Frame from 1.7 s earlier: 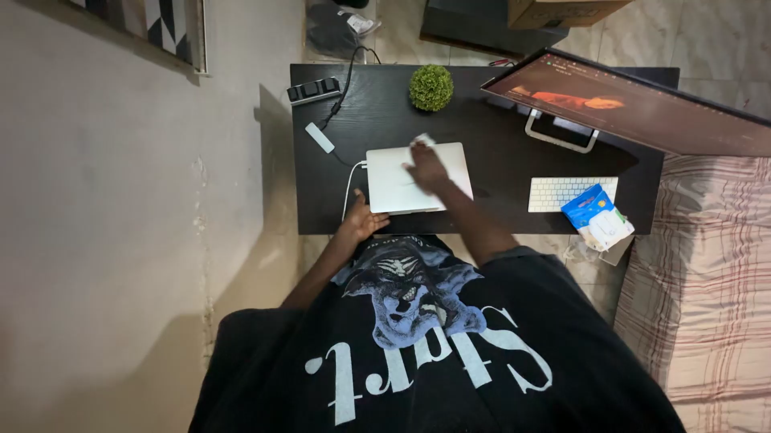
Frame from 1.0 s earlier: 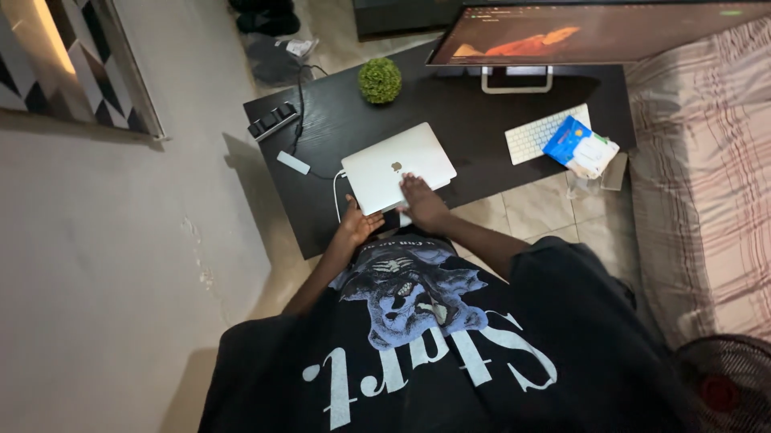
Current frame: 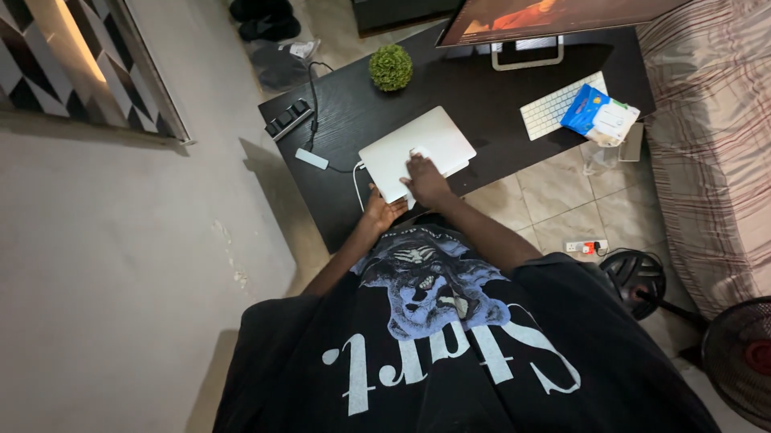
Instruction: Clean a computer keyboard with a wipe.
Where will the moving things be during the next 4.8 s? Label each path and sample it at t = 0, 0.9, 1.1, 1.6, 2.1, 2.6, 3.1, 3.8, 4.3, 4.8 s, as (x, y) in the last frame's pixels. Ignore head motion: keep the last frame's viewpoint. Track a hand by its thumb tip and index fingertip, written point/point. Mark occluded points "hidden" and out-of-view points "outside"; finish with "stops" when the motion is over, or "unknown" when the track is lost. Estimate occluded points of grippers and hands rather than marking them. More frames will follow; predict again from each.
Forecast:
silver laptop: (416, 154) (426, 153) (433, 150) (428, 158) (426, 151) (430, 152) (434, 157) (442, 165) (445, 155) (440, 153)
white wet wipe: (418, 154) (413, 151) (390, 179) (412, 211) (451, 162) (484, 128) (448, 121) (437, 127) (401, 164) (461, 163)
left hand: (371, 183)/(401, 189) (381, 185)/(409, 189) (386, 183)/(414, 184) (380, 186)/(408, 195) (392, 176)/(410, 193) (400, 185)/(415, 193) (405, 192)/(419, 193) (404, 201)/(420, 198) (396, 192)/(420, 185) (392, 188)/(423, 191)
right hand: (401, 180)/(407, 162) (394, 172)/(404, 150) (386, 181)/(383, 164) (402, 199)/(395, 180) (437, 182)/(441, 164) (456, 148)/(468, 130) (437, 149)/(439, 133) (426, 155)/(427, 136) (403, 191)/(395, 175) (464, 186)/(452, 168)

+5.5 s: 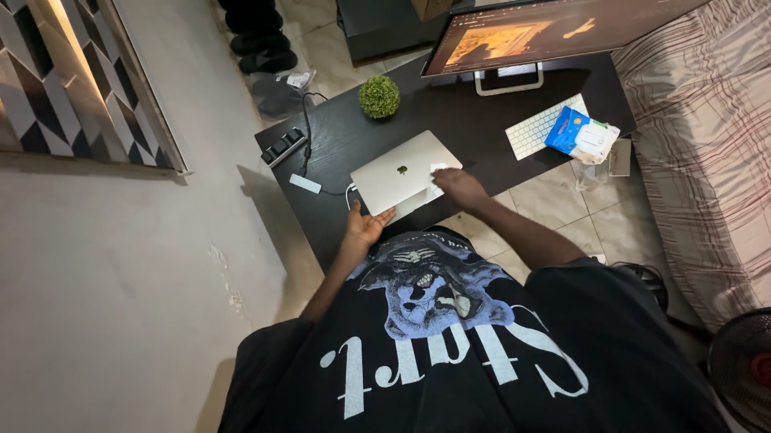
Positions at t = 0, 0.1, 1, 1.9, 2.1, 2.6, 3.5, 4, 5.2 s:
silver laptop: (405, 176) (403, 176) (377, 168) (381, 155) stops
white wet wipe: (436, 176) (440, 171) (424, 130) (400, 193) (408, 202) (462, 230) (486, 241) (504, 235) (447, 253)
left hand: (355, 199)/(385, 205) (355, 196)/(382, 201) (315, 146)/(334, 166) (371, 179)/(383, 179) (386, 199)/(399, 191) (444, 218)/(446, 212) (467, 220)/(463, 219) (464, 226)/(461, 230) (449, 250)/(444, 246)
right hand: (443, 188)/(433, 179) (448, 183)/(437, 172) (432, 135)/(430, 123) (414, 192)/(412, 188) (425, 194)/(420, 190) (487, 217)/(475, 216) (507, 250)/(506, 245) (537, 238)/(543, 223) (498, 268)/(501, 265)

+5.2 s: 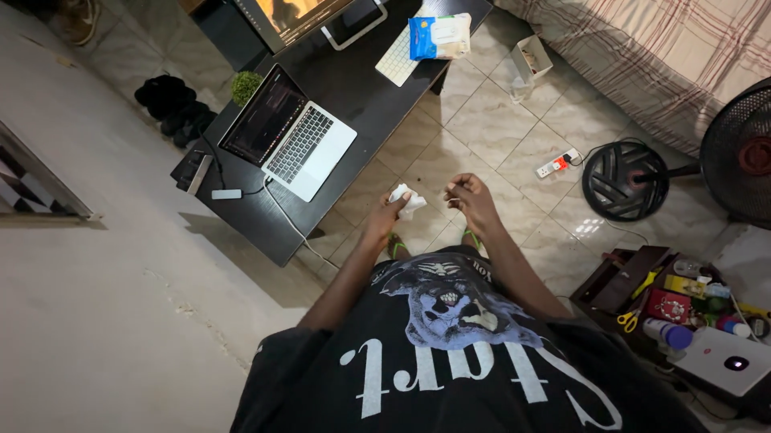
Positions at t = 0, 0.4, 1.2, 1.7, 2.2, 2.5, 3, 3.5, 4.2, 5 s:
white wet wipe: (407, 200) (435, 194) (486, 168) (487, 143) (481, 125) (492, 101) (551, 48) hidden hidden outside
blue and white wipes pack: (440, 37) (440, 37) (440, 37) (440, 37) (440, 37) (440, 37) (440, 37) (440, 37) (483, 19) outside
left hand: (406, 195)/(403, 196) (436, 202)/(435, 194) (474, 177)/(473, 172) (470, 146)/(474, 141) (482, 135)/(481, 124) (492, 119)/(495, 106) (506, 80)/(504, 81) (497, 103)/(495, 103) (479, 74)/(474, 68) (496, 39)/(493, 35)
right hand: (452, 184)/(454, 181) (443, 202)/(434, 202) (509, 166)/(506, 157) (500, 147)/(493, 135) (498, 116)/(492, 115) (508, 94)/(505, 86) (584, 48)/(585, 26) (552, 46)/(542, 48) (490, 24)/(484, 17) (518, 8)/(498, 8)

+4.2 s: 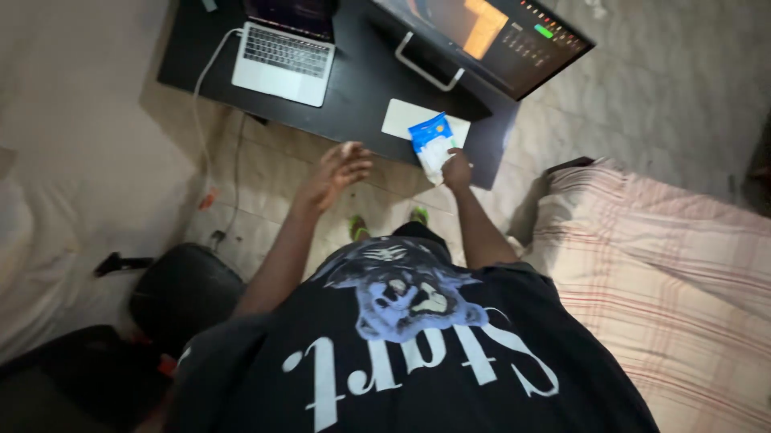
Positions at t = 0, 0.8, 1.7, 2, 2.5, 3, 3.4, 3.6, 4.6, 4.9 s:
blue and white wipes pack: (434, 147) (448, 155) (447, 154) (449, 158) (460, 157) (474, 161) (479, 157) (484, 157) (491, 156) (490, 154)
left hand: (344, 147)/(358, 144) (393, 154)/(401, 152) (393, 156)/(402, 155) (391, 158)/(401, 158) (388, 158)/(400, 157) (391, 153)/(401, 154) (394, 154)/(402, 156) (391, 158)/(400, 161) stops
right hand: (444, 161)/(447, 152) (451, 173)/(446, 155) (455, 174)/(450, 168) (458, 152)/(455, 143) (457, 171)/(459, 170) (477, 182)/(476, 168) (476, 169)/(480, 166) (478, 155)/(485, 148) (482, 168)/(488, 170) (490, 169)/(487, 151)

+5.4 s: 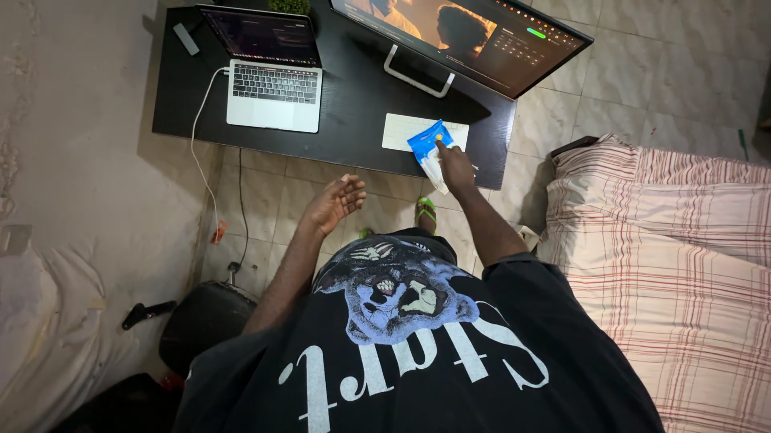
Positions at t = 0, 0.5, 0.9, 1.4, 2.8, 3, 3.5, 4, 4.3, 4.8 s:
blue and white wipes pack: (434, 153) (429, 154) (428, 156) (431, 152) (422, 157) (428, 157) (426, 149) stops
left hand: (344, 177)/(355, 178) (346, 174)/(357, 175) (357, 173)/(367, 174) (352, 172)/(363, 172) (419, 174)/(419, 158) (421, 173)/(421, 155) (417, 162)/(414, 145) (412, 168)/(415, 149) stops
right hand: (442, 160)/(437, 141) (430, 161)/(424, 146) (431, 168)/(418, 151) (432, 164)/(424, 152) (437, 165)/(435, 149) (441, 158)/(443, 141) (452, 146)/(454, 141) (428, 157)/(432, 151) (429, 162)/(433, 160) (433, 152)/(436, 152)

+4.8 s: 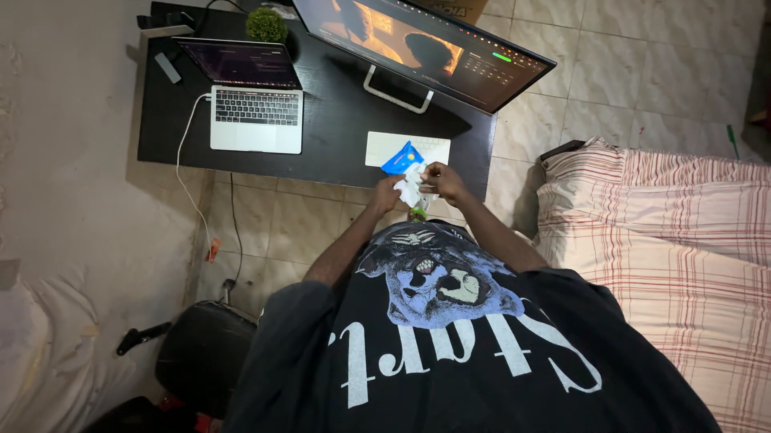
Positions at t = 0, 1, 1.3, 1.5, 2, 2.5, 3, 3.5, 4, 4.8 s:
blue and white wipes pack: (408, 172) (409, 171) (409, 172) (414, 175) (409, 178) (413, 179) (412, 175) (418, 190) (419, 184) (412, 172)
white wet wipe: (417, 173) (419, 178) (419, 175) (418, 176) (413, 179) (413, 173) (422, 177) (424, 157) (434, 151) (456, 164)
left hand: (400, 191)/(406, 176) (409, 179)/(419, 168) (414, 181)/(415, 172) (406, 176)/(413, 170) (403, 178)/(407, 174) (400, 178)/(406, 174) (404, 179)/(406, 174) (422, 176)/(415, 159) (382, 145)/(384, 142) (426, 176)/(418, 157)
right hand: (421, 175)/(424, 174) (422, 174)/(424, 174) (421, 176)/(424, 171) (422, 175)/(426, 167) (419, 185)/(419, 183) (420, 175)/(422, 175) (428, 164)/(429, 163) (439, 149)/(440, 148) (485, 134)/(491, 127) (478, 147)/(477, 139)

